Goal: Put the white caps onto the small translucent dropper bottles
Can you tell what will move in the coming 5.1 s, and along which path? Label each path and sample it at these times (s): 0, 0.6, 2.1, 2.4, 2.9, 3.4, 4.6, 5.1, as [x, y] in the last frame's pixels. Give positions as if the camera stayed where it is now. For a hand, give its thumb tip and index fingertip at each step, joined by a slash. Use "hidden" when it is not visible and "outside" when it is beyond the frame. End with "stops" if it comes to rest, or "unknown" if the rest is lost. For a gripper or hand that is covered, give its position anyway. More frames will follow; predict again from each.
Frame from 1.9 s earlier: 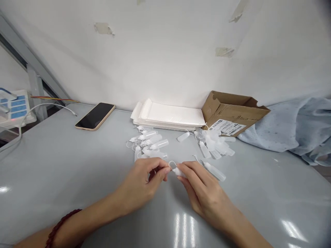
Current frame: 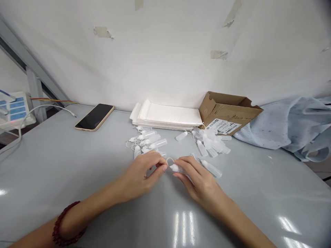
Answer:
translucent dropper bottle with white cap: [178, 169] [149, 128] stops
translucent dropper bottle with white cap: [182, 136] [182, 136] [185, 154] [181, 159] [181, 159] [180, 160] [179, 162] [180, 164]
left hand: [165, 164]/[164, 173] [135, 131]/[137, 132] [160, 154]/[161, 159] [162, 157]/[166, 162] [162, 156]/[166, 162] [162, 159]/[167, 165] [161, 159]/[164, 166] [163, 161]/[166, 169]
right hand: [179, 173]/[173, 163] [192, 152]/[188, 144] [190, 161]/[193, 160] [187, 164]/[188, 164] [187, 165]/[188, 165] [188, 166]/[186, 169] [187, 168]/[179, 160] [188, 168]/[180, 162]

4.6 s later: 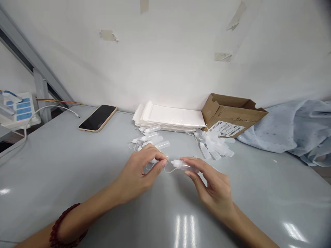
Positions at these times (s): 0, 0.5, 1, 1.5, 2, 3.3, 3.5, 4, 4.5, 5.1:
translucent dropper bottle with white cap: [183, 165] [183, 166] [183, 164] [182, 169] [182, 166] [153, 130] [153, 132] [156, 135] stops
translucent dropper bottle with white cap: hidden hidden hidden [216, 171] [216, 171] [216, 171] [216, 171] [213, 170] [198, 170] [190, 169]
left hand: [164, 161]/[167, 168] [166, 163]/[169, 171] [166, 160]/[167, 167] [165, 165]/[167, 174] [166, 156]/[166, 164] [140, 131]/[141, 135] [142, 134]/[144, 135] [144, 137]/[148, 136] [168, 164]/[170, 160] [168, 165]/[172, 169]
right hand: [190, 171]/[183, 162] [191, 171]/[183, 165] [189, 172]/[183, 163] [190, 174]/[180, 165] [190, 171]/[181, 163] [198, 158]/[195, 149] [203, 156]/[201, 155] [211, 170]/[213, 170] [194, 172]/[190, 168] [190, 175]/[183, 167]

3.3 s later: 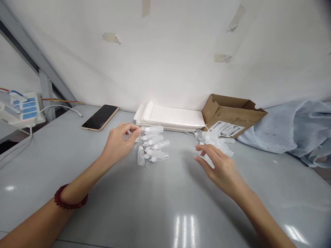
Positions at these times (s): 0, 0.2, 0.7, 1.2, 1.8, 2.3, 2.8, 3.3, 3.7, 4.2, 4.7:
translucent dropper bottle with white cap: [208, 161] [208, 161] [212, 169] [196, 168] [188, 167] [187, 168] [187, 169] [187, 170] [185, 173] [187, 167] [185, 172]
left hand: [140, 131]/[141, 134] [142, 133]/[144, 134] [145, 137]/[148, 135] [168, 163]/[170, 159] [168, 163]/[171, 167] [168, 163]/[172, 167] [168, 165]/[173, 169] [169, 166]/[174, 171] [167, 170]/[172, 176] [167, 164]/[173, 166] [167, 169]/[172, 175]
right hand: [197, 157]/[195, 149] [203, 155]/[201, 154] [211, 169]/[212, 169] [193, 170]/[190, 167] [189, 173]/[183, 165] [188, 175]/[181, 166] [188, 175]/[181, 168] [189, 176]/[180, 169] [188, 177]/[178, 172] [189, 173]/[181, 167] [186, 177]/[178, 169]

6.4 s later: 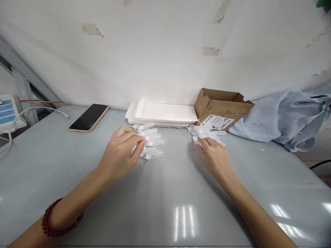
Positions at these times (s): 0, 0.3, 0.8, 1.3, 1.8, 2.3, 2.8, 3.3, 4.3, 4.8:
translucent dropper bottle with white cap: [198, 143] [194, 144] [181, 148] [171, 160] [172, 162] [173, 162] [175, 163] stops
left hand: [144, 141]/[145, 146] [147, 145]/[149, 150] [153, 149]/[156, 146] [154, 148]/[156, 152] [158, 153]/[161, 161] [159, 155]/[161, 162] [159, 157]/[162, 164] [159, 160]/[162, 166] [159, 161]/[162, 167] [160, 164]/[164, 170]
right hand: [198, 145]/[198, 144] [194, 148]/[196, 147] [187, 153]/[182, 149] [181, 165]/[174, 159] [182, 166]/[172, 160] [183, 166]/[174, 163] [183, 167]/[175, 166] [182, 167]/[174, 163] [181, 166]/[174, 161] [180, 166]/[173, 164]

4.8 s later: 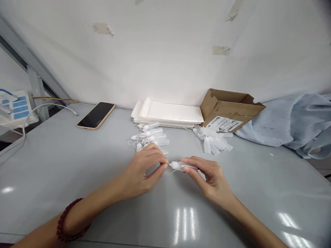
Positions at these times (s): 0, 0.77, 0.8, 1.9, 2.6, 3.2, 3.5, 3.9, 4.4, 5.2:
translucent dropper bottle with white cap: [182, 167] [151, 122] [151, 121] [150, 126] stops
translucent dropper bottle with white cap: [207, 145] hidden hidden [202, 145] [187, 160] [187, 160] [186, 161] [188, 161] [188, 161] [187, 164]
left hand: [165, 164]/[169, 171] [139, 127]/[141, 129] [139, 127]/[141, 129] [147, 138]/[151, 136] [159, 150]/[166, 146] [163, 154]/[167, 158] [164, 156]/[169, 160] [164, 156]/[170, 160] [164, 156]/[170, 159] [164, 160]/[170, 166]
right hand: [186, 168]/[178, 165] [200, 147]/[201, 143] [201, 146]/[202, 143] [202, 148]/[200, 147] [189, 162]/[180, 160] [190, 162]/[179, 159] [189, 163]/[179, 161] [191, 161]/[181, 160] [191, 162]/[180, 160] [189, 164]/[180, 168]

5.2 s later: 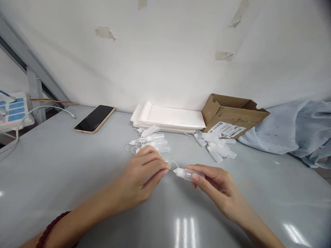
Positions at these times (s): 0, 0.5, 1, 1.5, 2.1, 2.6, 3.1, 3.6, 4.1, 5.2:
translucent dropper bottle with white cap: [189, 174] [186, 177] [185, 172] [182, 173] [164, 150] stops
translucent dropper bottle with white cap: hidden hidden hidden hidden hidden hidden hidden [199, 143] [187, 157] [188, 161]
left hand: [165, 169]/[171, 176] [164, 173]/[170, 179] [164, 169]/[168, 175] [163, 169]/[168, 175] [148, 148]/[148, 153] [146, 147]/[139, 155] [150, 150]/[149, 156] [151, 153]/[149, 157] [166, 169]/[166, 166] [171, 180]/[171, 176]
right hand: [191, 174]/[181, 178] [187, 178]/[176, 177] [188, 178]/[179, 169] [184, 176]/[175, 171] [194, 157]/[192, 149] [193, 151]/[191, 145] [194, 149]/[193, 144] [202, 147]/[196, 149] [198, 164]/[188, 165] [199, 163]/[190, 162]

